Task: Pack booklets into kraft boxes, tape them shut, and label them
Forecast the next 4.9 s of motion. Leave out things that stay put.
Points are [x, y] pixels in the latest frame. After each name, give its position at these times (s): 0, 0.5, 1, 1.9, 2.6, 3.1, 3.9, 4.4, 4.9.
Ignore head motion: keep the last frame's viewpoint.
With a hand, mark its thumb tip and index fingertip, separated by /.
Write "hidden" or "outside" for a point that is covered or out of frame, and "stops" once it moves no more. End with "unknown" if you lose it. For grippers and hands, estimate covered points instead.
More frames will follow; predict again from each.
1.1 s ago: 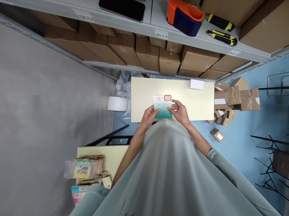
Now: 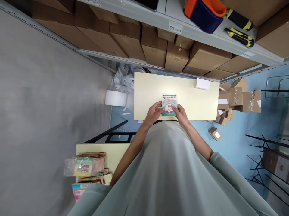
small teal booklet: [169, 106] [145, 90] [142, 83] stops
white foam wrap sheet: hidden [123, 96] [123, 96] [151, 106] [174, 107] [181, 105] [165, 106] [162, 106] [168, 106]
left hand: [165, 108]/[164, 102] [142, 93]/[140, 89] [137, 86]/[135, 82] [133, 107]/[133, 108] [153, 110]/[152, 110] [173, 107]/[172, 107] unknown
right hand: [172, 105]/[170, 104] [146, 91]/[147, 89] [147, 87]/[148, 84] [169, 108]/[169, 108] [196, 111]/[197, 112] [200, 107]/[200, 107] [171, 103]/[170, 102] [150, 97]/[151, 95] [147, 88]/[148, 86]

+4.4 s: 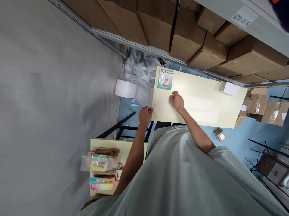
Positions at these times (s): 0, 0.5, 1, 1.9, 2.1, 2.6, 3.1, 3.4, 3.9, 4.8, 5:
small teal booklet: [165, 79] [166, 79] [197, 98] [212, 110] [212, 111] [211, 110] [213, 111] [206, 110] [202, 109] [200, 107] [194, 106]
white foam wrap sheet: [181, 107] [187, 107] [187, 107] [187, 107] [187, 107] [196, 110] [210, 107] [201, 105] [197, 106] [195, 105] [191, 104]
left hand: [152, 109]/[152, 110] [162, 83]/[160, 82] [195, 101]/[190, 100] [207, 113]/[205, 113] [206, 112]/[205, 112] [205, 113]/[205, 111] [208, 114]/[210, 110] [204, 110]/[201, 109] [196, 108]/[195, 108] [193, 109]/[194, 107] [188, 110]/[191, 108]
right hand: [171, 96]/[172, 94] [169, 86]/[169, 83] [200, 103]/[198, 101] [214, 115]/[213, 113] [216, 114]/[214, 113] [216, 113]/[214, 114] [217, 113]/[216, 114] [206, 115]/[202, 115] [206, 111]/[205, 109] [200, 112]/[204, 111] [192, 111]/[195, 110]

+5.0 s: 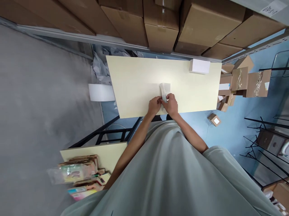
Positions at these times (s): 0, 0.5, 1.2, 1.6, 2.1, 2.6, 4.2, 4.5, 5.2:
small teal booklet: [163, 95] [163, 99] [155, 97] [148, 98] [144, 98] [148, 99] [184, 92] [178, 93] [176, 95]
white foam wrap sheet: [164, 94] [160, 97] [153, 96] [146, 98] [142, 98] [147, 99] [186, 91] [179, 92] [177, 95]
left hand: [159, 101]/[164, 98] [154, 100]/[156, 97] [149, 101]/[150, 98] [139, 99]/[141, 98] [136, 99]/[138, 98] [140, 100]/[141, 99] [183, 96]/[184, 96] [175, 97]/[175, 95] [170, 97]/[170, 95]
right hand: [162, 100]/[165, 98] [164, 99]/[167, 98] [152, 99]/[158, 99] [151, 100]/[153, 99] [145, 99]/[151, 99] [146, 101]/[152, 102] [186, 98]/[187, 95] [176, 100]/[176, 96] [212, 46]/[210, 40]

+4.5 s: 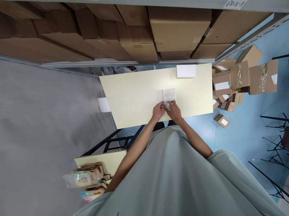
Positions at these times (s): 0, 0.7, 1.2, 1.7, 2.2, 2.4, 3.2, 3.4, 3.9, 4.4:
yellow and black utility knife: hidden outside outside [177, 69] [163, 99] [160, 99] [156, 96] [157, 97] [158, 107] [160, 123]
left hand: [165, 105]/[166, 102] [161, 105]/[162, 102] [161, 105]/[162, 103] [163, 105]/[163, 103] [160, 105]/[162, 102] [151, 96]/[151, 93] [152, 90]/[151, 91] [153, 90]/[151, 91] [152, 91]/[151, 90] [154, 88]/[152, 90]
right hand: [166, 108]/[166, 103] [176, 54]/[175, 47] outside [178, 75]/[177, 65] [163, 103]/[164, 99] [161, 102]/[161, 97] [159, 98]/[157, 95] [158, 99]/[156, 95] [160, 110]/[158, 107] [162, 125]/[160, 122]

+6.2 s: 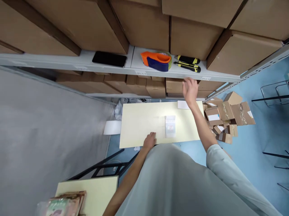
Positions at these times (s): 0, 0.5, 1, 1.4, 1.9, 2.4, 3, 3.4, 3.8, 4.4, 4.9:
small teal booklet: [170, 126] [171, 128] [172, 128] [171, 128] [169, 128] [172, 130] [168, 130] [160, 133] [151, 134] [132, 132] [124, 126]
white foam wrap sheet: [170, 126] [169, 128] [170, 128] [170, 128] [168, 128] [172, 131] [166, 131] [159, 133] [150, 134] [131, 132] [124, 126]
left hand: [154, 141]/[156, 134] [149, 140]/[151, 131] [137, 138]/[138, 130] [132, 139]/[133, 130] [148, 136]/[148, 131] [162, 130]/[164, 131] [153, 131]/[158, 131] [155, 136]/[159, 132] [148, 138]/[149, 132] [128, 137]/[131, 131] [122, 127]/[121, 126]
right hand: [183, 85]/[182, 80] [170, 132]/[175, 126] [170, 132]/[178, 126] [170, 132]/[177, 127] [168, 132]/[173, 128] [169, 136]/[169, 130] [164, 135]/[166, 128] [162, 132]/[160, 128] [145, 137]/[154, 128] [127, 133]/[138, 126] [125, 130]/[131, 121]

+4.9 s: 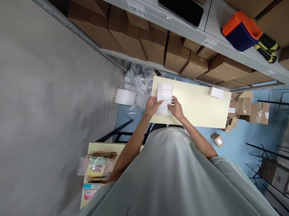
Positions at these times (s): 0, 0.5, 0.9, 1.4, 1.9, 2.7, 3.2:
small teal booklet: [165, 99] [161, 91] [161, 92] [161, 92] [161, 92] [161, 92] hidden
white foam wrap sheet: [164, 99] [160, 91] stops
right hand: [166, 104]/[169, 95] [161, 96]/[164, 89] [166, 105]/[167, 98] [159, 145]/[155, 138] outside/[140, 213] outside outside

